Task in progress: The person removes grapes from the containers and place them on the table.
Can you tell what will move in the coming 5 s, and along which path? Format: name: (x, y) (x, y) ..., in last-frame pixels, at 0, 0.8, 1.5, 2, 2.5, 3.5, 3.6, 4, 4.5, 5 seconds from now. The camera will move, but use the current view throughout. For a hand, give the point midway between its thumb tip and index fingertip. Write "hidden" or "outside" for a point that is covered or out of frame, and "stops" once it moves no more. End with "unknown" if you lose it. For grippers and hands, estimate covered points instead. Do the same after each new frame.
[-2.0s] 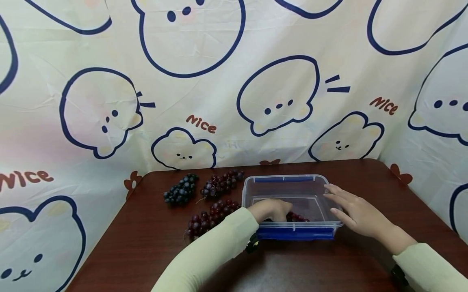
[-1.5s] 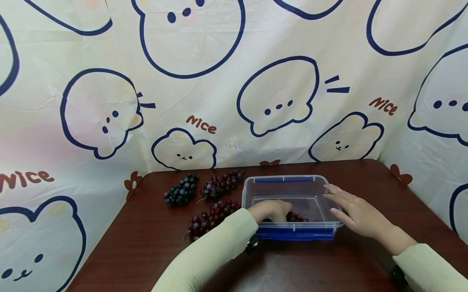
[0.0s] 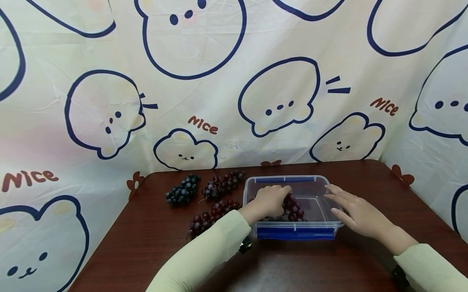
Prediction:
reddish-purple grape bunch: (281, 204) (277, 199) (274, 192) (271, 187) (265, 180) (232, 171) (227, 171) (211, 171) (188, 174) (173, 179)
left hand: (281, 200) (281, 194) (280, 184) (279, 178) (274, 171) (236, 160) (232, 160) (216, 160) (193, 162) (177, 169)

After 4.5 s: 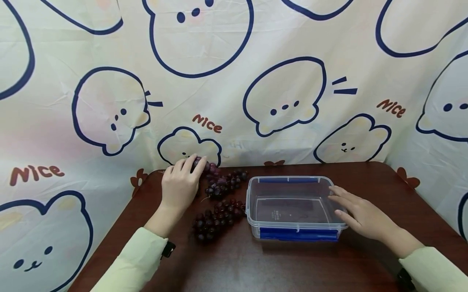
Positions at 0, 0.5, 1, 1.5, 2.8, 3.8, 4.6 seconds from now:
reddish-purple grape bunch: (192, 172) (177, 177) (170, 185) (165, 195) (161, 212) (160, 219) (158, 222)
left hand: (197, 160) (182, 167) (170, 175) (163, 184) (161, 205) (157, 212) (157, 217)

